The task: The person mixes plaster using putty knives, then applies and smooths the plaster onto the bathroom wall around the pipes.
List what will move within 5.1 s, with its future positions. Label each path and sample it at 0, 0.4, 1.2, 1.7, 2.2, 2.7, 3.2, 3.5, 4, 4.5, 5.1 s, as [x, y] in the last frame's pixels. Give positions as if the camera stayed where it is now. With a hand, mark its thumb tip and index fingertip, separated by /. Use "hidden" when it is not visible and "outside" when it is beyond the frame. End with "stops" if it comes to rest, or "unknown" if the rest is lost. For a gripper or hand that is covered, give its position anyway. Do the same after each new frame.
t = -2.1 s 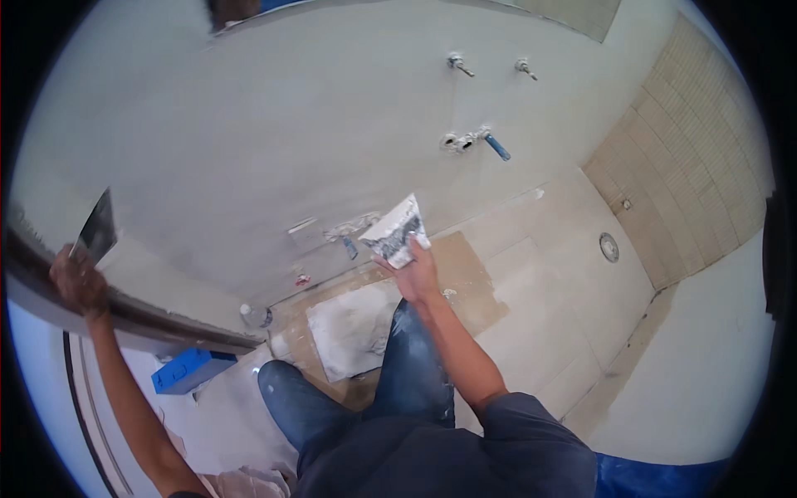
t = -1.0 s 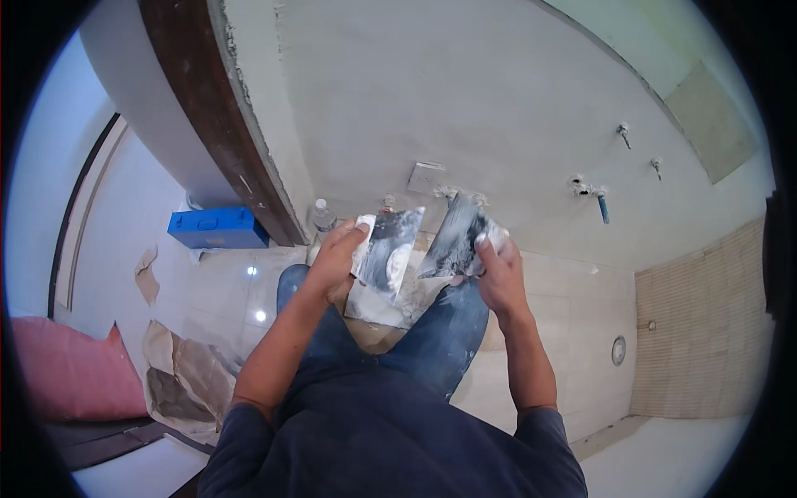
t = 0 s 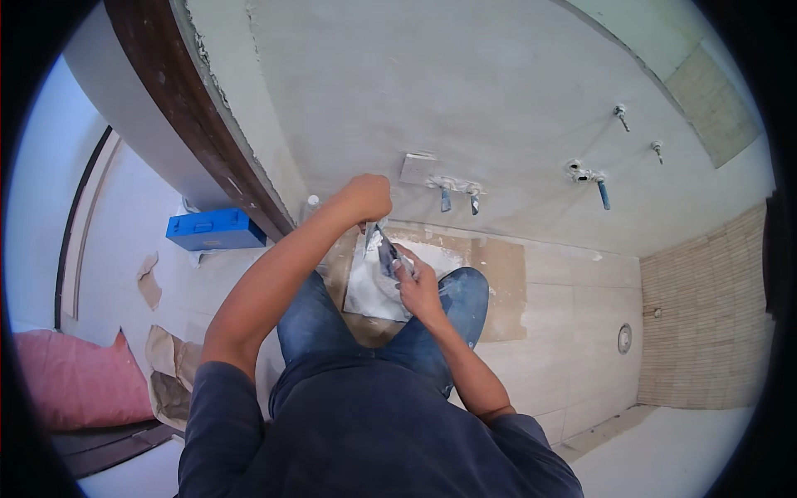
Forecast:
wide metal putty knife: [371, 237] [347, 215] [190, 83] [188, 100] [188, 106] [185, 104] [181, 104] [187, 104] [201, 107] stops
plaster-smeared metal putty knife: [391, 254] [361, 287] [570, 215] [580, 207] [569, 197] [578, 209] [565, 200] [554, 195] [552, 179] [557, 197] [548, 185]
left hand: [388, 198]/[373, 202] [356, 177]/[349, 175] [163, 69]/[165, 55] [164, 79]/[169, 72] [173, 86]/[170, 77] [171, 85]/[169, 79] [166, 89]/[168, 77] [169, 88]/[171, 77] [178, 83]/[178, 74] stops
right hand: [397, 261]/[395, 245] [377, 280]/[366, 271] [572, 220]/[578, 213] [580, 205]/[590, 198] [563, 200]/[579, 191] [577, 211]/[587, 202] [558, 205]/[574, 194] [545, 194]/[562, 190] [536, 173]/[555, 178] [545, 205]/[562, 194] [534, 187]/[557, 180]

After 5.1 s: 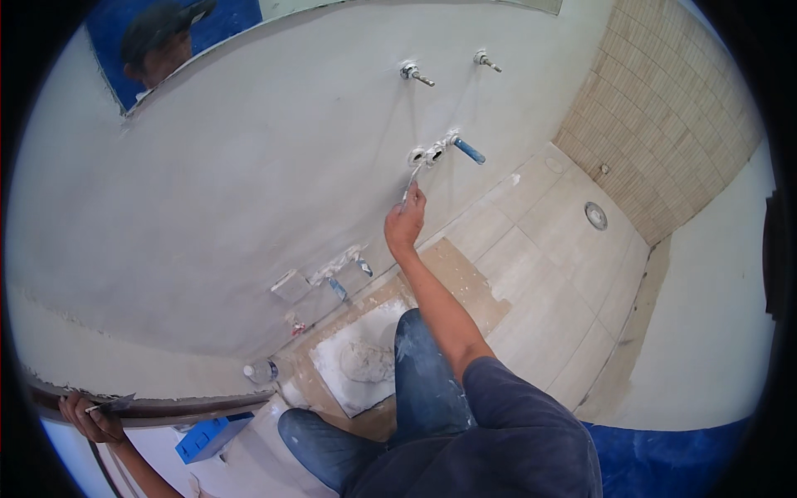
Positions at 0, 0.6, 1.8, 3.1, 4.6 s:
plaster-smeared metal putty knife: [410, 189] [451, 191] [395, 190] [365, 212] [391, 173]
right hand: [399, 204]/[414, 178] [449, 194]/[458, 177] [382, 205]/[400, 183] [372, 220]/[380, 199] [383, 197]/[395, 171]

